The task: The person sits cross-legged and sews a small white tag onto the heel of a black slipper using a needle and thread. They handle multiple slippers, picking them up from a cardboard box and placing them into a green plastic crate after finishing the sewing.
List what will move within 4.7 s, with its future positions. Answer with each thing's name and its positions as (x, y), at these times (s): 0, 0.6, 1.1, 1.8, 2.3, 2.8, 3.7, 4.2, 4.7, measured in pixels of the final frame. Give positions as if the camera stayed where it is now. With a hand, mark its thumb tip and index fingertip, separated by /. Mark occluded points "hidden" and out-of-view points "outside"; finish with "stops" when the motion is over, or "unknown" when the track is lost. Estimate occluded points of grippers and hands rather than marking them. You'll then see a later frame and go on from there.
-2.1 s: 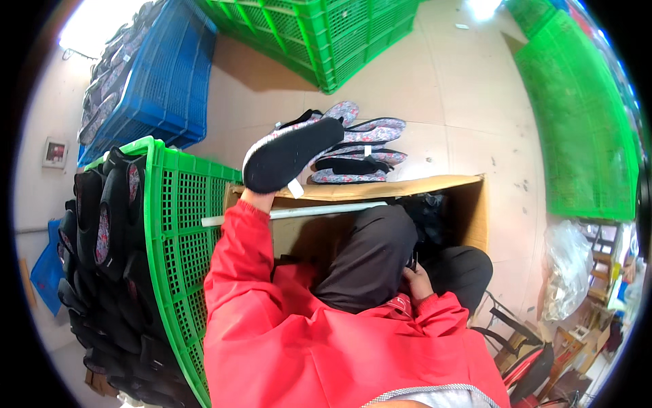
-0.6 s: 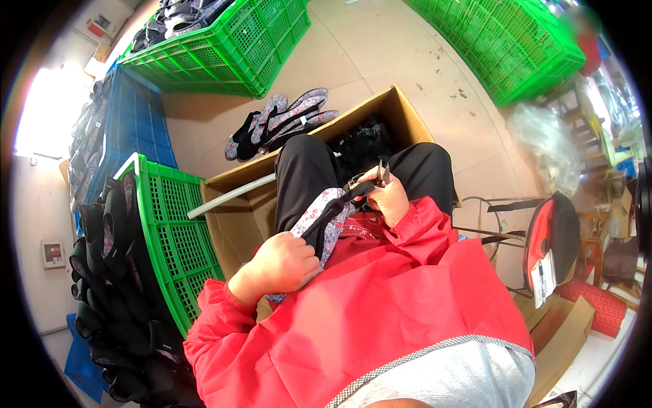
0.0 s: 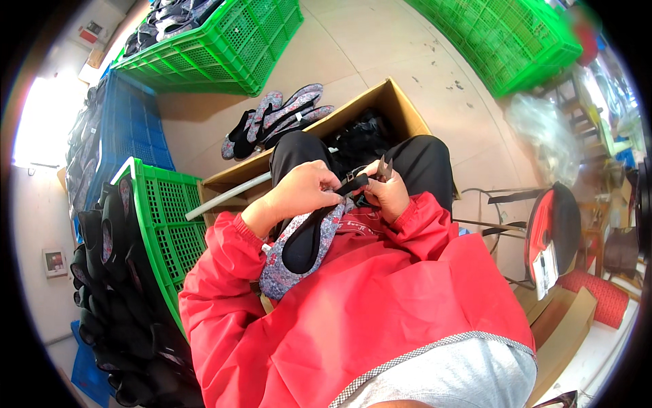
black slipper with floral lining: (303, 243) (305, 241) (307, 236) (306, 239) (306, 238) (307, 237) (314, 232) (320, 221) (319, 222)
small dark thread snips: (385, 170) (399, 182) (357, 198) (349, 190) (348, 189) (347, 189) (357, 194) (350, 209) (332, 208)
left hand: (336, 201)/(337, 189) (343, 185)/(336, 188) (347, 178)/(343, 183) (349, 178)/(347, 182) (349, 178)/(348, 182) (350, 176)/(349, 181) (317, 208)/(322, 199) (316, 211)/(318, 204) (315, 216)/(314, 215)
right hand: (363, 180)/(364, 174) (391, 181)/(373, 188) (363, 197)/(359, 204) (352, 190)/(349, 198) (351, 190)/(350, 198) (352, 186)/(350, 194) (365, 189)/(356, 195) (358, 208)/(345, 208) (338, 207)/(333, 213)

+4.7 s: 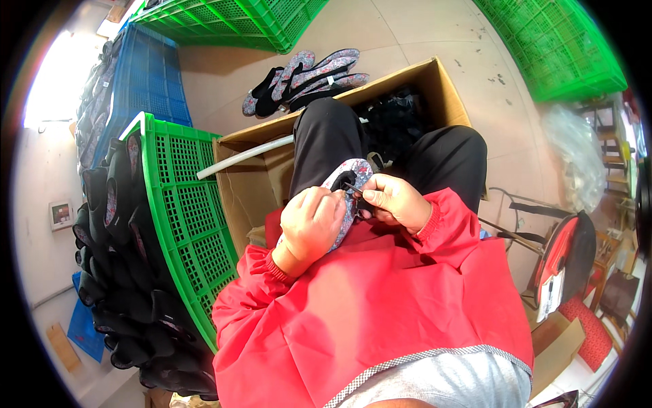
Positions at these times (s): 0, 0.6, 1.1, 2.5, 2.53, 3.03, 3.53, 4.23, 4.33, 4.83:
black slipper with floral lining: (343, 206) (338, 190) (339, 188) (333, 234) (332, 233) (357, 186) (362, 188) (363, 220) (363, 223) (356, 214)
small dark thread snips: (359, 191) (357, 188) (358, 188) hidden hidden (376, 109) (380, 123) (387, 170) (381, 172) (374, 160)
left hand: (340, 198)/(339, 198) (343, 200)/(342, 201) (345, 200)/(344, 202) (343, 189)/(339, 186) (340, 194)/(335, 190) (353, 134)/(349, 128) (346, 145)/(358, 115) (348, 204)/(345, 206) (352, 210)/(351, 209) (338, 191)/(365, 190)
right hand: (365, 192)/(359, 196) (365, 187)/(359, 193) (365, 188)/(363, 193) (350, 177)/(349, 179) (347, 180)/(347, 182) (353, 136)/(371, 99) (378, 137)/(376, 117) (385, 199)/(373, 189) (377, 200)/(366, 193) (355, 184)/(352, 171)

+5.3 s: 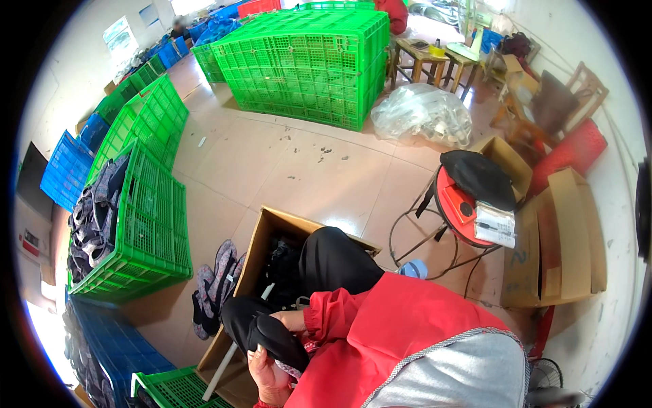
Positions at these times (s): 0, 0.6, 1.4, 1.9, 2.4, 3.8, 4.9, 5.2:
black slipper with floral lining: (281, 344) (277, 337) (278, 337) (260, 342) (275, 349) (274, 353) (234, 354) (237, 346)
small dark thread snips: (276, 315) (286, 306) (297, 314) (283, 324) (281, 324) (289, 320) (280, 314) (273, 307)
left hand: (261, 345)/(261, 329) (256, 323)/(249, 323) (260, 328)/(250, 320) (242, 348)/(232, 339) (263, 343)/(255, 338) (248, 360)/(247, 362) (228, 365)/(222, 360) (254, 349)/(249, 359)
right hand: (269, 341)/(251, 333) (284, 321)/(280, 316) (290, 326)/(296, 322) (280, 336)/(288, 331) (278, 337)/(287, 331) (284, 331)/(289, 330) (273, 334)/(263, 321) (265, 321)/(266, 318)

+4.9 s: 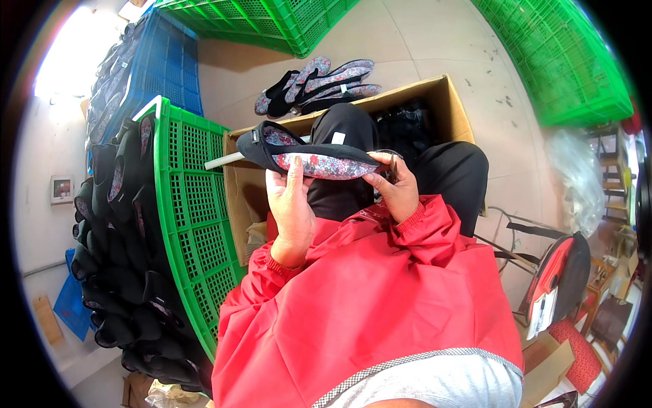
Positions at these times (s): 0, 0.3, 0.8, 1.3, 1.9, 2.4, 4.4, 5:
black slipper with floral lining: (309, 156) (319, 151) (287, 146) (274, 142) (276, 137) (282, 140) (339, 159) (367, 148)
small dark thread snips: (393, 169) (398, 158) (387, 168) (361, 174) (316, 180) (317, 174) (362, 154) hidden
left hand: (292, 161)/(289, 151) (333, 171)/(316, 174) (270, 138)/(283, 134) (254, 137)/(264, 124) (250, 155)/(263, 136) (256, 159)/(275, 138) (308, 153)/(328, 146) (340, 147)/(361, 143)
right hand: (365, 177)/(369, 156) (375, 160)/(376, 158) (366, 168)/(365, 172) (365, 165)/(360, 162) (317, 189)/(318, 175) (319, 182)/(319, 172) (359, 163)/(363, 149) (388, 133)/(398, 105)

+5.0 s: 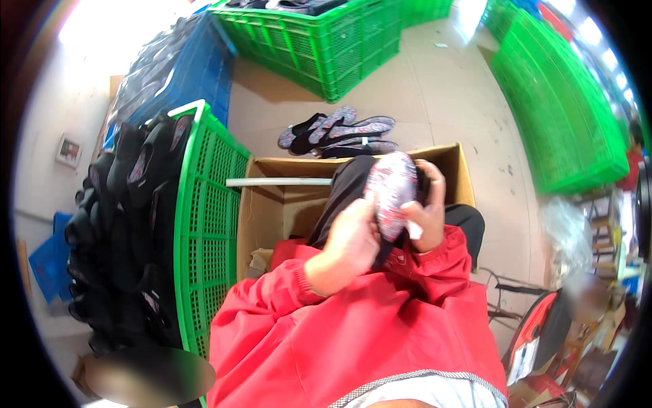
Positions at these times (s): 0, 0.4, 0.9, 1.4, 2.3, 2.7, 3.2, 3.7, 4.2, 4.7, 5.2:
black slipper with floral lining: (390, 199) (447, 198) (411, 210) (380, 217) (368, 210) (370, 202) (366, 208) (368, 207) (367, 204) (367, 212) (364, 210)
small dark thread snips: hidden hidden hidden (393, 225) (379, 180) (382, 191) (385, 188) (386, 188) (383, 183) (401, 186) (381, 207)
left hand: (367, 194)/(384, 194) (450, 203)/(460, 193) (400, 206)/(401, 209) (366, 208)/(366, 211) (351, 211)/(351, 221) (367, 225)/(358, 223) (353, 202)/(347, 191) (312, 182)/(309, 177) (373, 224)/(362, 194) (359, 233)/(363, 209) (355, 207)/(360, 191)
right hand: (411, 189)/(422, 166) (502, 182)/(486, 166) (414, 216)/(430, 199) (373, 233)/(385, 220) (357, 193)/(368, 188) (362, 195)/(374, 194) (373, 195)/(376, 197) (373, 194)/(375, 196) (377, 188)/(369, 192) (388, 197)/(396, 184) (373, 213)/(380, 206)

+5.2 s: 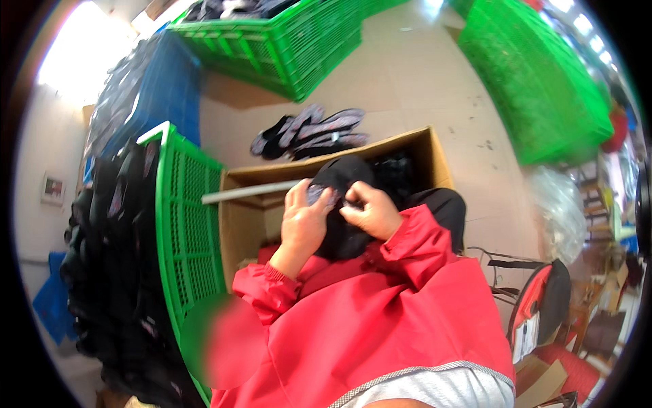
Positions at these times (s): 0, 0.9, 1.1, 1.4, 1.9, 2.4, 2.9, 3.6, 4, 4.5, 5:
black slipper with floral lining: (336, 209) (321, 202) (321, 202) (321, 208) (318, 231) (314, 233) (325, 244) (326, 234) (323, 208) (334, 222) (341, 215)
small dark thread snips: (352, 204) (333, 190) (336, 191) (344, 200) (363, 217) (358, 215) (362, 214) (376, 200) (374, 195) (365, 205) (391, 207)
left hand: (327, 207)/(329, 191) (304, 176)/(306, 166) (303, 180)/(303, 168) (302, 193)/(301, 189) (266, 192)/(279, 165) (278, 200)/(279, 167) (344, 282)/(325, 236) (343, 264)/(306, 231) (308, 206)/(315, 182) (336, 206)/(343, 182) (338, 209)/(344, 183)
right hand: (344, 211)/(352, 203) (322, 206)/(330, 200) (323, 206)/(331, 200) (329, 213)/(337, 209) (344, 237)/(350, 231) (343, 235)/(344, 225) (349, 225)/(353, 214) (356, 212)/(365, 206) (357, 203)/(366, 197) (351, 213)/(356, 201) (374, 203)/(370, 201)

